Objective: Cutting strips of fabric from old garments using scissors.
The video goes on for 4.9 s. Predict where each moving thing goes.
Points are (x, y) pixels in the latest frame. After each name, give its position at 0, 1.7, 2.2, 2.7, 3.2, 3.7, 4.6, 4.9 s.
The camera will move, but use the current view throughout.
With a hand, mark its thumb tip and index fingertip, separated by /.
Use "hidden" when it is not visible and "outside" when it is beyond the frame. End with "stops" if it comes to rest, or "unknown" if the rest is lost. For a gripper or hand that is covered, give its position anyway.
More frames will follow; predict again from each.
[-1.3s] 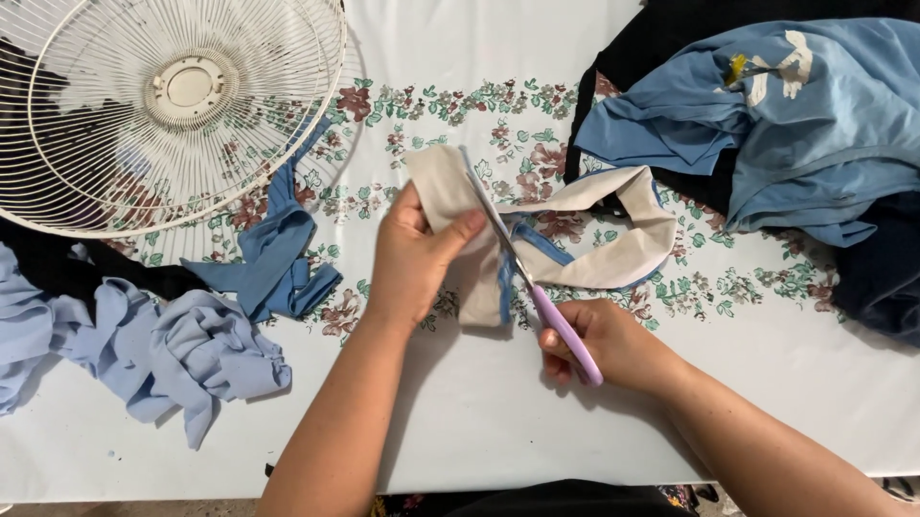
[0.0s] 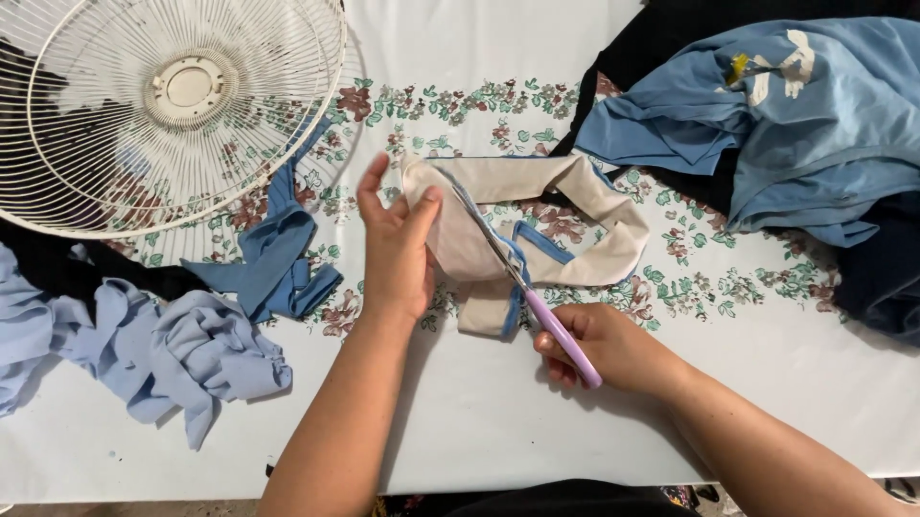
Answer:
purple-handled scissors: (528, 294) (782, 15) (538, 137) (539, 274) (556, 232) (577, 216) (563, 230) (623, 190)
beige fabric strip with blue edging: (525, 237) (527, 205) (521, 204) (531, 196) (524, 200) (521, 191) (529, 194) (534, 202)
left hand: (431, 193)/(385, 157) (431, 267)/(444, 287) (440, 203)/(476, 215) (540, 246)/(553, 246) (501, 226)/(507, 202) (522, 256)/(532, 191) (554, 298)/(568, 249) (548, 281)/(550, 253)
right hand: (537, 338)/(544, 355) outside (536, 188)/(540, 183) (571, 300)/(568, 271) (583, 271)/(578, 252) (556, 286)/(562, 246) (545, 286)/(564, 253) (571, 262)/(578, 241)

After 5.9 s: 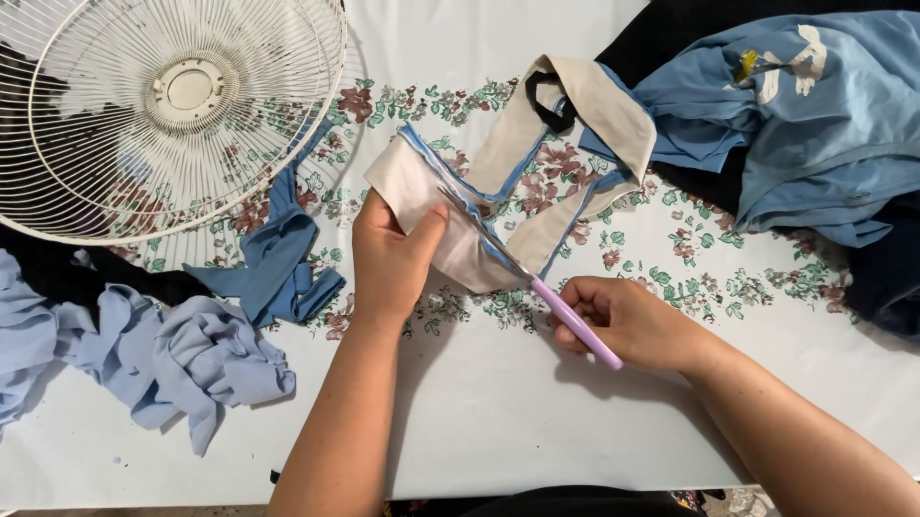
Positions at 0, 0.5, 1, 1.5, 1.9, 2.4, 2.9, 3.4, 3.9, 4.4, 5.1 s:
purple-handled scissors: (533, 281) (537, 272) (533, 272) (538, 267) (539, 274) (539, 270) (538, 271) (538, 272) (542, 263) (538, 276) (541, 266)
left hand: (439, 208)/(430, 181) (487, 230)/(475, 189) (462, 199)/(459, 184) (490, 220)/(481, 198) (463, 203)/(454, 177) (457, 202)/(439, 173) (485, 211)/(472, 191) (484, 211)/(464, 170) (511, 235)/(489, 187) (470, 195)/(469, 172) (490, 218)/(388, 141)
right hand: (556, 333)/(557, 330) (548, 327)/(554, 326) (542, 321)/(553, 331) (546, 317)/(558, 325) (542, 318)/(571, 319) (551, 317)/(561, 326) (545, 319)/(555, 327) (546, 319)/(558, 330) (548, 314)/(558, 324) (547, 321)/(557, 330) (554, 311)/(549, 319)

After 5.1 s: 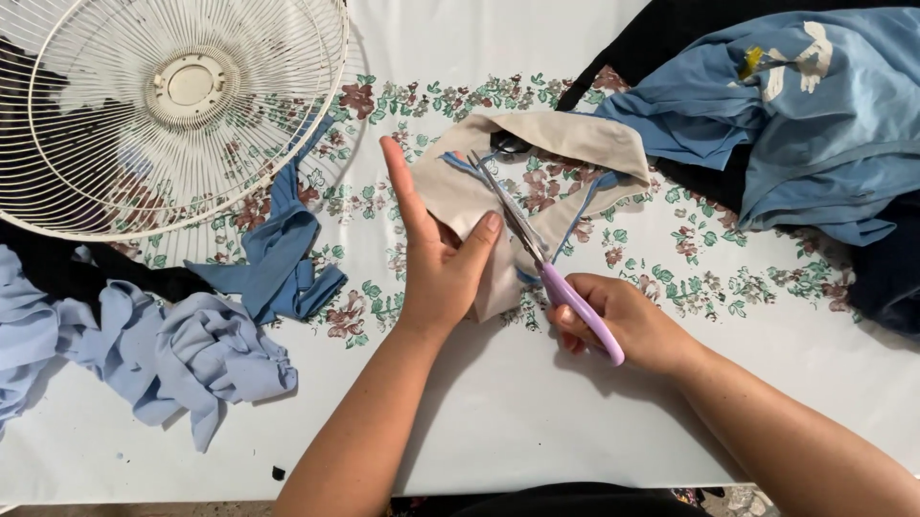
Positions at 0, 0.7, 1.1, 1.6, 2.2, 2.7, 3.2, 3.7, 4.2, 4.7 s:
purple-handled scissors: (542, 266) (535, 279) (536, 280) (539, 275) (544, 272) (534, 279) (540, 277) (537, 278) (604, 251) (617, 217)
beige fabric strip with blue edging: (510, 201) (513, 214) (510, 214) (513, 217) (515, 218) (508, 221) (505, 225) (502, 224) (497, 224) (562, 219)
left hand: (492, 216)/(390, 139) (470, 204)/(409, 122) (475, 208)/(392, 115) (491, 221)/(414, 128) (502, 222)/(425, 128) (461, 192)/(405, 129) (489, 212)/(411, 128) (477, 207)/(389, 125) (436, 185)/(347, 135) (585, 307)/(555, 201)
right hand: (555, 310)/(550, 318) (549, 323)/(558, 334) (547, 327)/(555, 337) (549, 322)/(555, 332) (547, 318)/(554, 328) (544, 322)/(553, 333) (544, 322)/(554, 330) (544, 324)/(556, 333) (601, 293)/(615, 278) (582, 271)/(599, 249)

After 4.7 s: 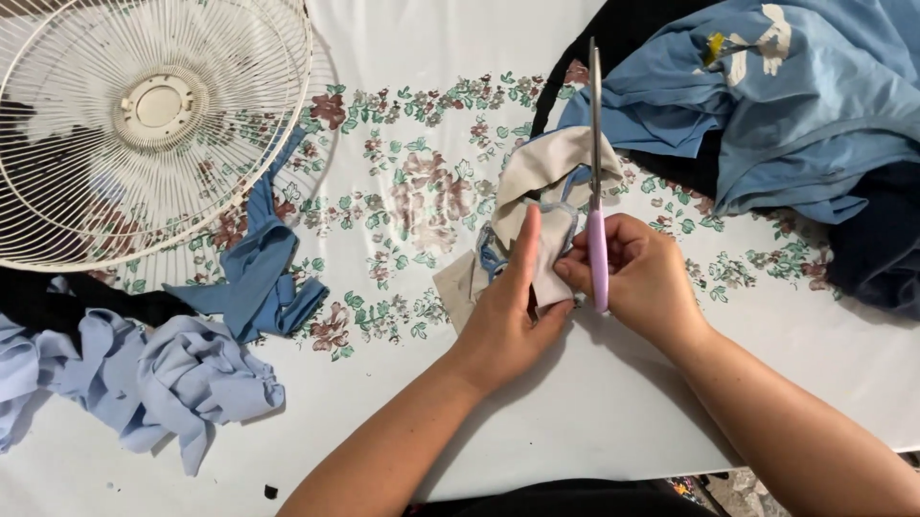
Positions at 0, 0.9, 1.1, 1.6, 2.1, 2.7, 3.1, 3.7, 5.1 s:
purple-handled scissors: (595, 213) (622, 200) (598, 210) (595, 218) (616, 205) (596, 219) (528, 300) (522, 301) (510, 287)
beige fabric strip with blue edging: (539, 218) (529, 227) (528, 226) (523, 229) (525, 225) (523, 227) (478, 249) (467, 244) (473, 241)
left hand: (568, 306)/(529, 202) (553, 284)/(534, 200) (547, 276)/(538, 213) (540, 268)/(519, 206) (557, 301)/(574, 271) (547, 292)/(550, 224) (420, 217)/(401, 166) (413, 221)/(377, 148) (476, 250)/(377, 145)
right hand: (564, 269)/(579, 246) (570, 270)/(582, 247) (557, 276)/(571, 241) (559, 270)/(573, 250) (569, 278)/(577, 249) (556, 290)/(567, 264) (548, 344)/(543, 340) (545, 346)/(552, 355) (523, 337)/(524, 343)

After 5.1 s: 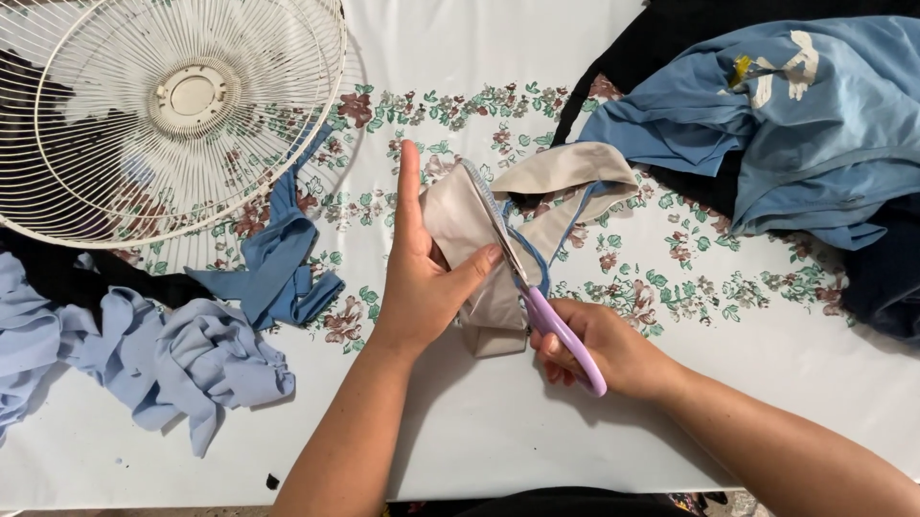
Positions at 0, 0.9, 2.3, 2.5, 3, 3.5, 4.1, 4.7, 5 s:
beige fabric strip with blue edging: (496, 241) (491, 243) (498, 246) (496, 254) (481, 243) (476, 247) (488, 244) stops
left hand: (498, 251)/(407, 143) (450, 209)/(385, 136) (501, 242)/(409, 152) (391, 182)/(421, 149) (438, 213)/(346, 138) (440, 222)/(357, 136) (490, 247)/(398, 146) (491, 244)/(396, 151) (450, 210)/(386, 147)

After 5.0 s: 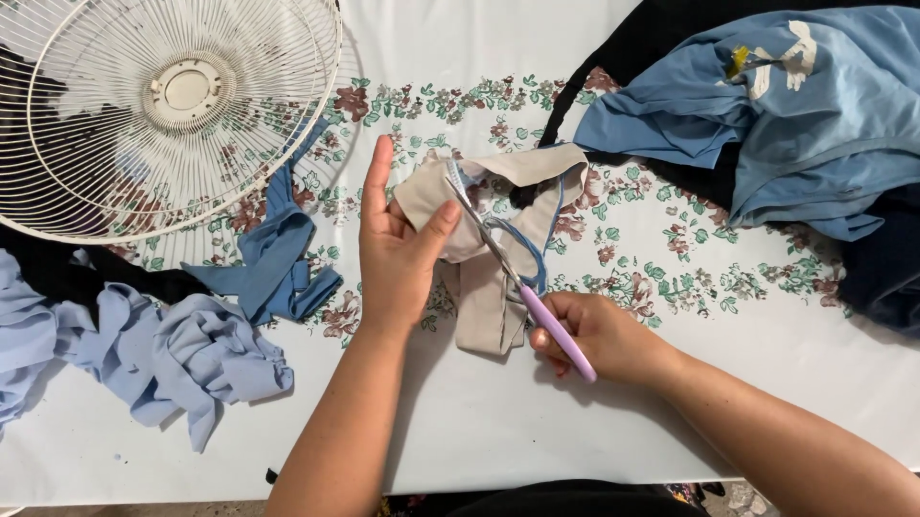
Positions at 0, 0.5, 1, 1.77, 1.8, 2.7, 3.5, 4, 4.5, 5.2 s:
purple-handled scissors: (523, 290) (532, 286) (530, 290) (532, 285) (531, 284) (532, 304) (562, 337) (566, 281) (547, 280) (533, 285)
beige fabric strip with blue edging: (486, 237) (482, 233) (483, 234) (483, 235) (483, 236) (481, 251) (494, 258) (460, 242) stops
left hand: (450, 207)/(385, 144) (469, 219)/(359, 151) (469, 221)/(360, 144) (486, 232)/(393, 149) (487, 232)/(393, 148) (375, 186)/(386, 155) (443, 248)/(441, 245) (371, 187)/(396, 171) (453, 216)/(434, 182) (474, 231)/(449, 185)
right hand: (530, 334)/(538, 340) (544, 334)/(539, 340) (534, 336)/(548, 348) (544, 334)/(540, 340) (543, 333)/(539, 339) (547, 346)/(562, 345) (590, 374)/(617, 361) (584, 326)/(596, 331) (564, 324)/(576, 331) (541, 329)/(556, 340)

